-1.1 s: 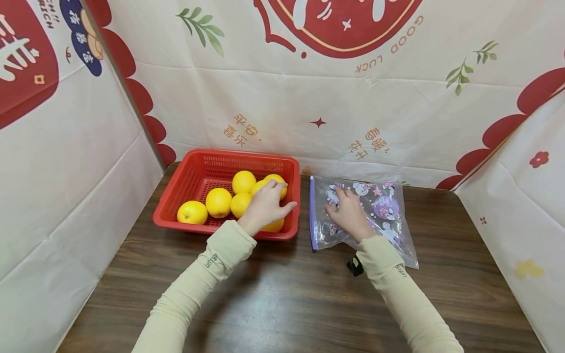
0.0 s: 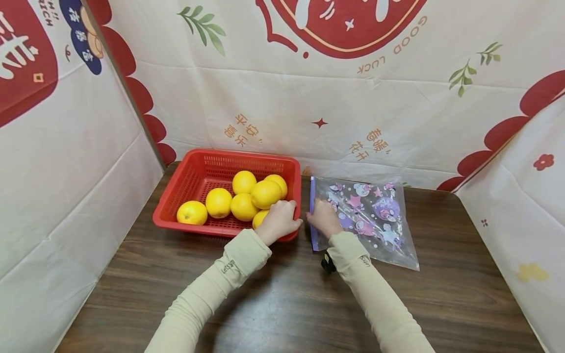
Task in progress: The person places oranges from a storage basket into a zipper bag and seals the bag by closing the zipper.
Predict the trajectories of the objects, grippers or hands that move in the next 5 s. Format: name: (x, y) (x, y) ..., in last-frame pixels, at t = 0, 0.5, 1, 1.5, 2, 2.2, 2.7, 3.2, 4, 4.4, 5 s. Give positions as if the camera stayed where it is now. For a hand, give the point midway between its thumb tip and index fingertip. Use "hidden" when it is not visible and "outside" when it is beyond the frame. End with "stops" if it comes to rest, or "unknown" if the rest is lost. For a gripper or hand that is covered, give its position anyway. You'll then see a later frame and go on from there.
clear printed zipper bag: (362, 218) (362, 218) (363, 218) (363, 218) (361, 215) (359, 213) (357, 210) (353, 205) stops
left hand: (307, 216) (306, 217) (307, 217) (307, 218) (306, 218) (307, 219) (307, 218) (326, 209) (335, 224) (335, 201) (332, 196)
right hand: (320, 210) (320, 218) (320, 218) (324, 218) (328, 211) (329, 208) (330, 202) (334, 194) (337, 182) (337, 183) (333, 179)

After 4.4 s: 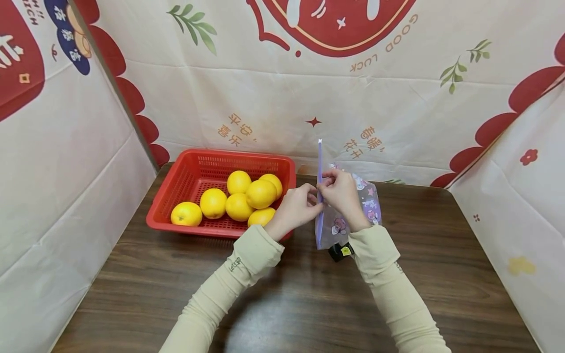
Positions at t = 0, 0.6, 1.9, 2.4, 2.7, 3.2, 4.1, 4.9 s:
clear printed zipper bag: (346, 206) (344, 205) (344, 212) (349, 212) (353, 215) (354, 213) (348, 212) (349, 211)
orange: (260, 194) (260, 194) (260, 194) (260, 194) (260, 194) (260, 194) (262, 193) (296, 188)
left hand: (330, 199) (326, 194) (319, 204) (316, 199) (325, 203) (310, 183) (278, 190) (309, 183)
right hand: (331, 181) (328, 178) (363, 192) (383, 195) (386, 197) (370, 185) (359, 194) (360, 193)

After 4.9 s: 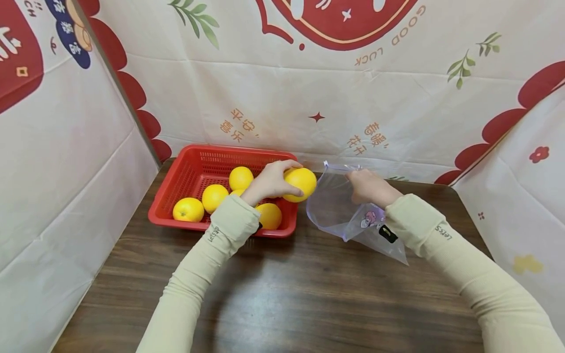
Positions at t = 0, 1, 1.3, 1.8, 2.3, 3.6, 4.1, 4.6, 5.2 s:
orange: (299, 184) (322, 209) (327, 209) (366, 199) (368, 201) stops
orange: (237, 194) (237, 194) (237, 194) (237, 194) (237, 194) (245, 203) (246, 203) (247, 194) (307, 179)
left hand: (312, 180) (336, 207) (329, 210) (331, 199) (324, 183) (259, 196) (259, 199) (260, 191) (308, 170)
right hand: (364, 191) (368, 183) (367, 185) (369, 179) (372, 184) stops

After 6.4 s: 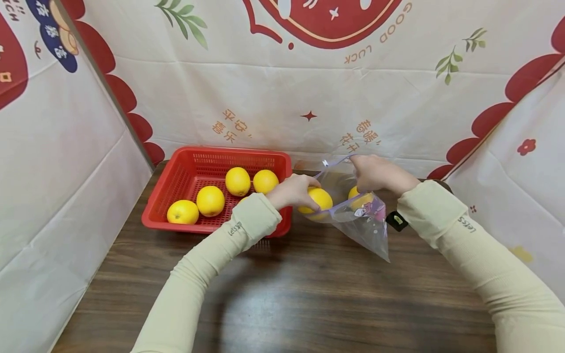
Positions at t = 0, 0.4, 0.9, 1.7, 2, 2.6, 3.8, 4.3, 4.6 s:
clear printed zipper bag: (351, 205) (347, 205) (347, 202) (338, 202) stops
orange: (316, 202) (321, 205) (343, 217) stops
orange: (253, 211) (253, 211) (253, 211) (253, 211) (253, 211) (250, 207) hidden (300, 169) (321, 183)
left hand: (329, 198) (323, 199) (331, 193) (287, 169) (271, 185) (269, 205) unknown
right hand: (367, 178) (361, 175) (368, 163) (359, 172) stops

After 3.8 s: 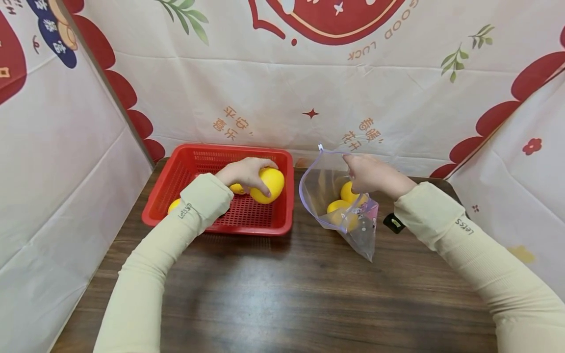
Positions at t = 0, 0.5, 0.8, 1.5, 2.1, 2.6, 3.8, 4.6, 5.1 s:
orange: (343, 216) (343, 216) (343, 216) (342, 218) (355, 226) stops
orange: hidden (306, 170) (326, 184) (320, 198) (331, 206) (326, 209) stops
orange: (175, 206) (175, 206) (175, 206) (175, 206) (175, 206) (175, 206) (184, 211) (184, 209) (204, 184)
right hand: (360, 175) (360, 177) (360, 174) (366, 171) (370, 165) (358, 170) stops

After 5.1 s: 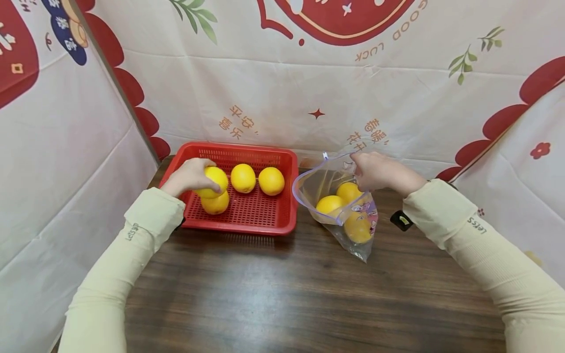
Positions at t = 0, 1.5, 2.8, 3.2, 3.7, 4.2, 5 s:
orange: (211, 182) (328, 206) (320, 214) stops
left hand: (228, 178) (345, 198) (330, 189) (271, 172) (229, 182) (230, 189) (228, 197)

